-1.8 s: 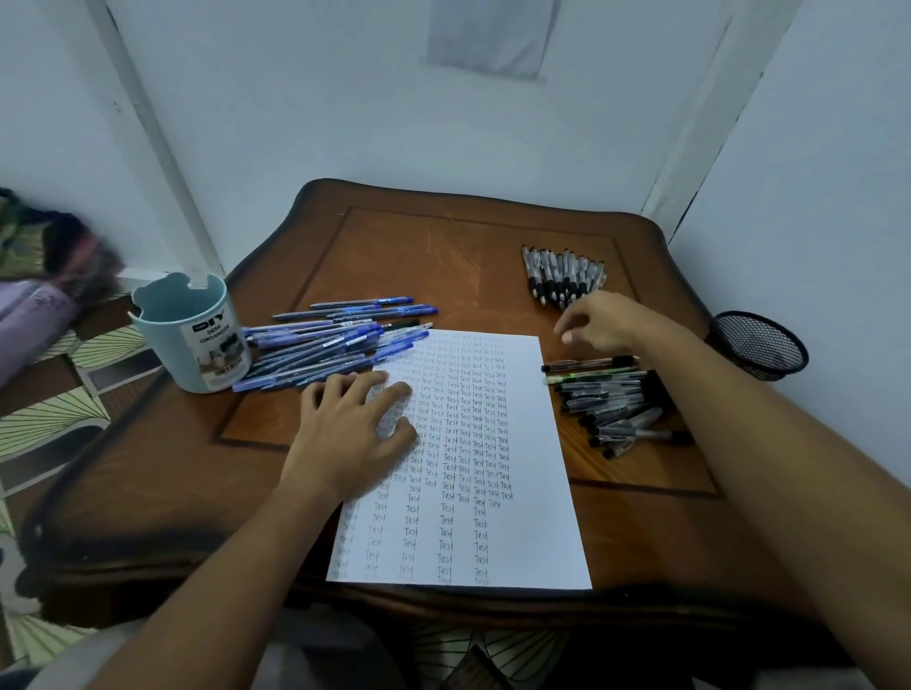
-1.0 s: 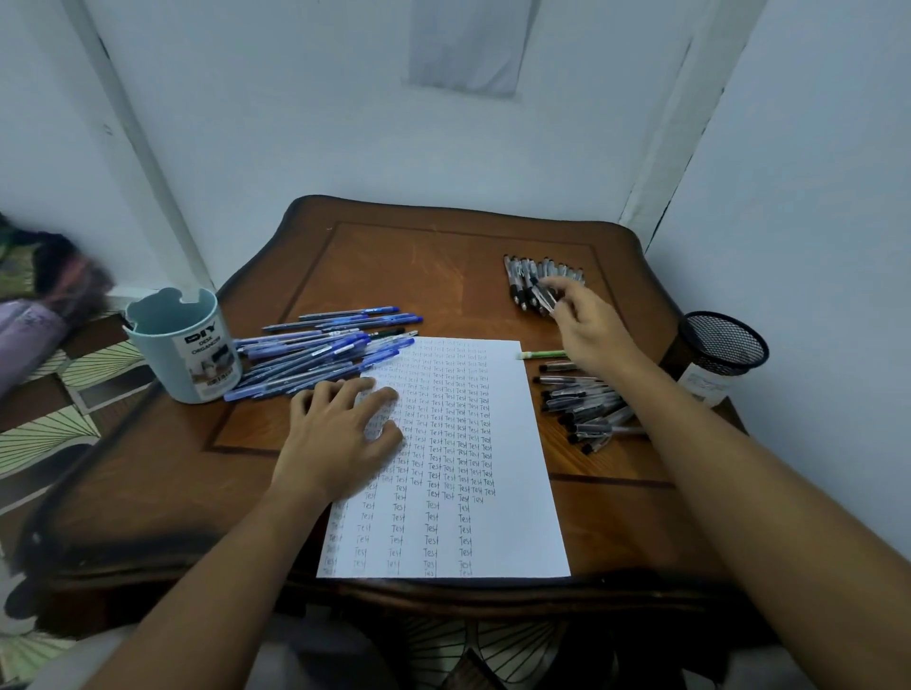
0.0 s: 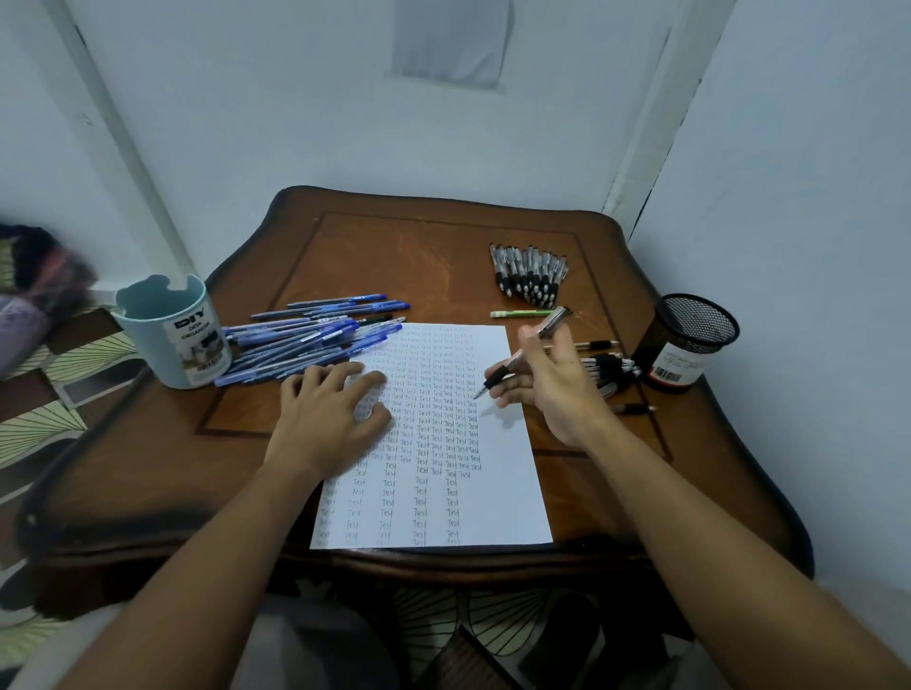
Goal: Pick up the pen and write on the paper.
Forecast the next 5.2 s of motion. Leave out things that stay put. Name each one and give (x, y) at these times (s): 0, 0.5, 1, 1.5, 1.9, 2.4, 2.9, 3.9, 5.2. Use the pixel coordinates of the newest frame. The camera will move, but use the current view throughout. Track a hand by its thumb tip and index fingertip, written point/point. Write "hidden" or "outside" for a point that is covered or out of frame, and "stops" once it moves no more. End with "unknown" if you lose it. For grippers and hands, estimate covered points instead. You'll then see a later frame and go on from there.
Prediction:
clear pen with black grip: (521, 353) (526, 417) (524, 422) (523, 423) (525, 421) (530, 420) (537, 416) (545, 329) hidden
right hand: (518, 334)/(522, 331) (487, 453)/(506, 432) (484, 458)/(501, 439) (484, 460)/(502, 440) (484, 458)/(502, 439) (490, 455)/(507, 436) (497, 444)/(514, 429) (513, 358)/(514, 338) (529, 314)/(521, 302)

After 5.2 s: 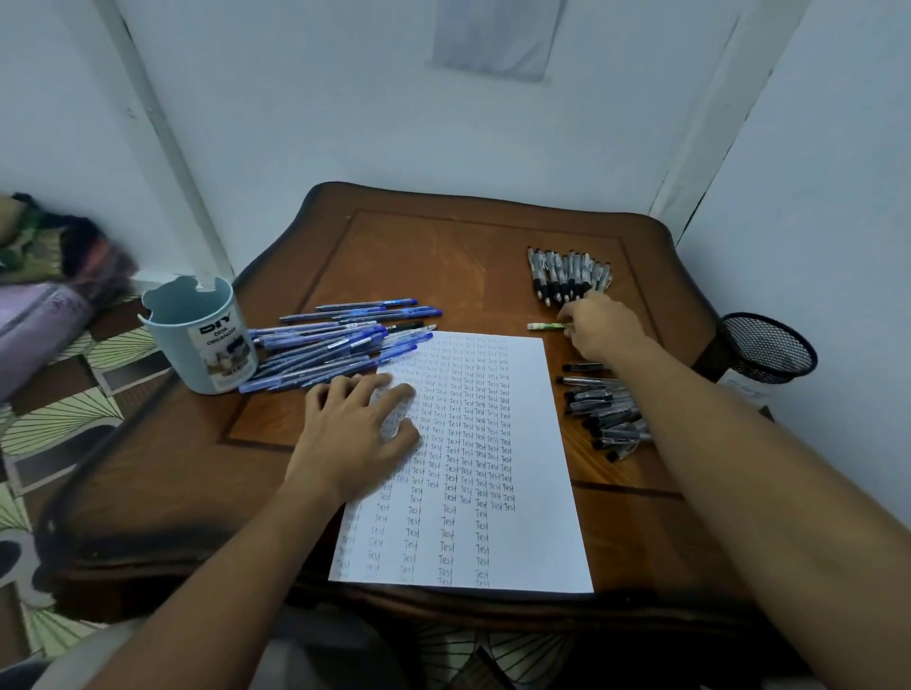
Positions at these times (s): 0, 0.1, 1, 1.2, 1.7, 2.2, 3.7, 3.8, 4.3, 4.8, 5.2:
green pen: (557, 326) (558, 330) (561, 456) (567, 458) (562, 462) (561, 460) (433, 375) (379, 368) outside outside outside
left hand: (414, 418)/(414, 390) (412, 419)/(413, 390) (410, 423)/(412, 389) (411, 419)/(413, 388) (411, 421)/(413, 390) (411, 421)/(412, 389) (269, 413)/(269, 417) (187, 433)/(185, 440) outside outside outside
right hand: (569, 323)/(561, 310) (572, 325)/(563, 311) (524, 489)/(548, 463) (527, 493)/(552, 466) (522, 499)/(548, 473) (522, 498)/(547, 471) (412, 370)/(404, 390) (344, 363)/(346, 386) outside outside outside

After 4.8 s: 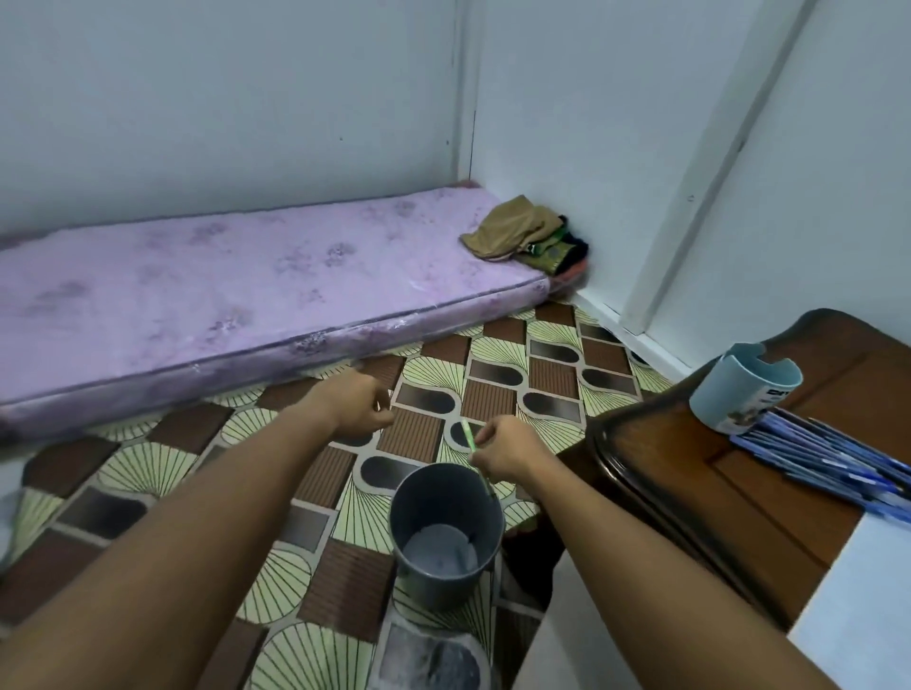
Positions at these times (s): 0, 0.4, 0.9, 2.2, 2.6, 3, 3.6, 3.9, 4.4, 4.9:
green pen: (474, 451) (443, 555) (443, 555) hidden hidden hidden hidden hidden hidden hidden
left hand: (392, 412)/(386, 413) (418, 413)/(412, 415) (617, 411)/(607, 410) outside outside outside outside outside stops
right hand: (470, 459)/(477, 444) (515, 434)/(523, 422) (734, 446)/(739, 439) outside outside outside outside outside outside outside

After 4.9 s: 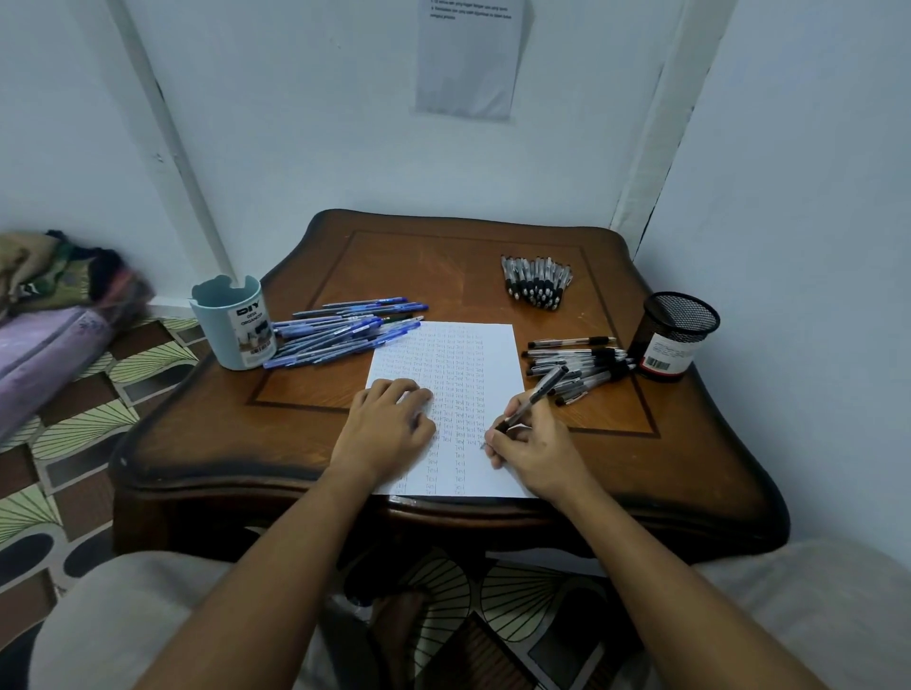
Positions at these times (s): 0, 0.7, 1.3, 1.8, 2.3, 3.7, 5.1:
clear pen with black grip: (525, 405) (528, 406) (530, 405) (530, 397) (537, 326) hidden hidden
clear pen with black grip: (565, 353) (565, 353) (565, 353) (565, 353) (565, 353) (565, 353) (518, 366)
left hand: (425, 413)/(431, 394) (425, 415)/(430, 392) (426, 413)/(431, 393) (425, 411)/(432, 391) (418, 381)/(418, 382) (418, 381)/(415, 383) (413, 403)/(415, 381)
right hand: (493, 434)/(508, 418) (496, 435)/(511, 419) (497, 434)/(513, 417) (509, 385)/(512, 403) (507, 336)/(513, 333) (563, 332)/(539, 334) (517, 335)/(509, 332)

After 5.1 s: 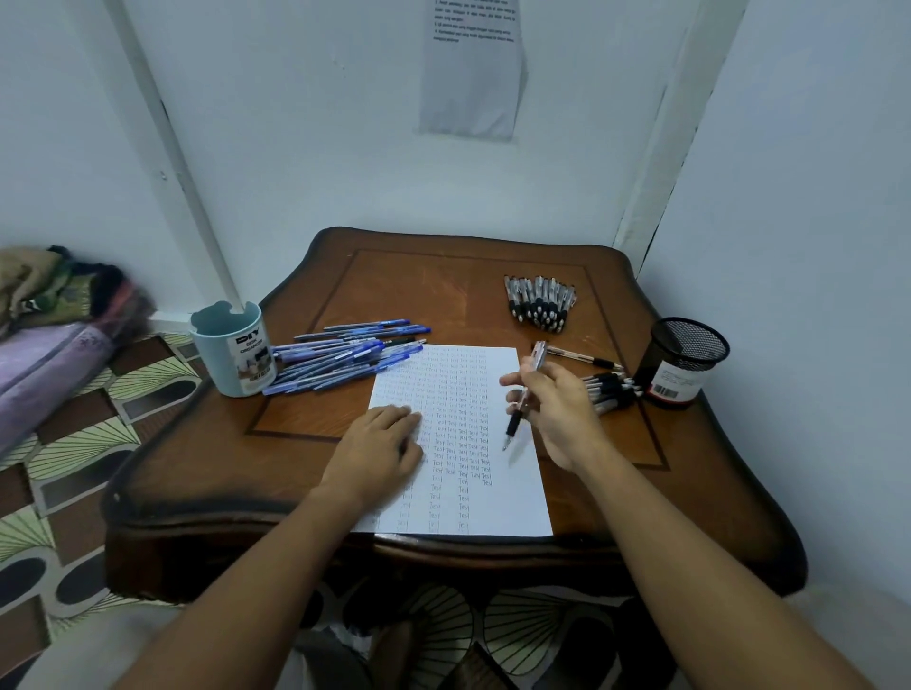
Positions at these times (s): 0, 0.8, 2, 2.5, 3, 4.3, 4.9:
clear pen with black grip: (524, 397) (536, 442) (533, 443) (542, 442) (541, 439) (549, 365) (541, 292)
left hand: (416, 435)/(417, 409) (416, 438)/(419, 407) (415, 443)/(418, 411) (415, 443)/(418, 414) (415, 442)/(418, 414) (414, 416)/(417, 417) (416, 413)/(419, 417)
right hand: (522, 365)/(514, 361) (502, 466)/(521, 448) (500, 470)/(517, 452) (504, 468)/(525, 449) (506, 463)/(524, 446) (518, 390)/(521, 378) (535, 304)/(539, 314)

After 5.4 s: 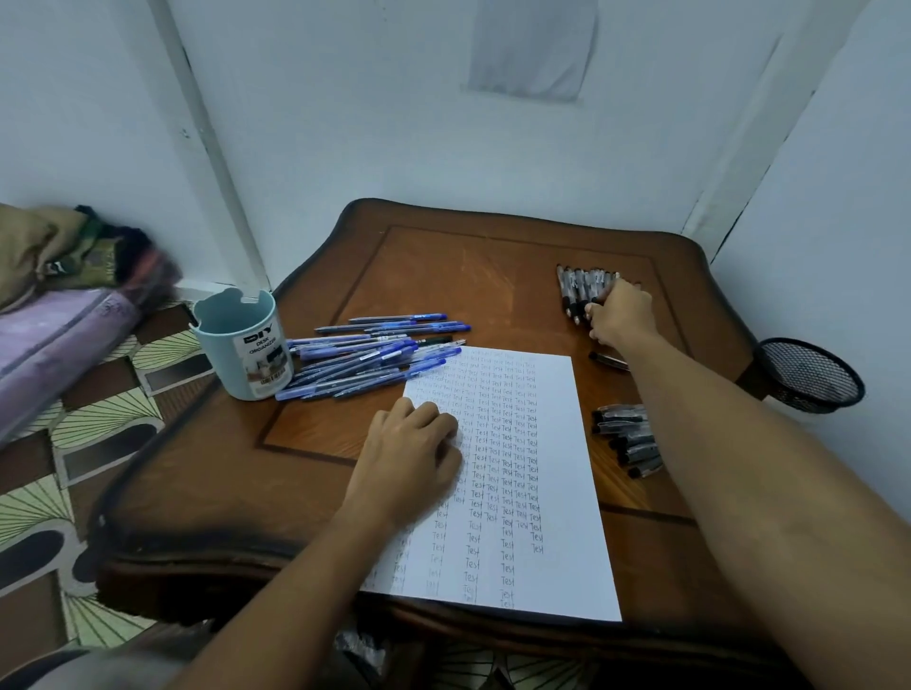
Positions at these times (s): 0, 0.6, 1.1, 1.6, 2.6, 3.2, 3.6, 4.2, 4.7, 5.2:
clear pen with black grip: (612, 361) (611, 361) (595, 336) (593, 427) (597, 482) (592, 485) (594, 482) (597, 483) (597, 481) (600, 489)
left hand: (450, 437)/(450, 442) (449, 439)/(451, 439) (445, 443)/(447, 445) (450, 476)/(444, 454) (456, 479)/(461, 426) (457, 483)/(464, 429) stops
right hand: (588, 304)/(600, 302) (623, 361)/(623, 351) (600, 339)/(592, 309) (603, 394)/(587, 392) (552, 533)/(571, 514) (548, 533)/(564, 521) (552, 530)/(570, 518) (553, 533)/(572, 521) (555, 529)/(573, 517) (628, 450)/(586, 504)

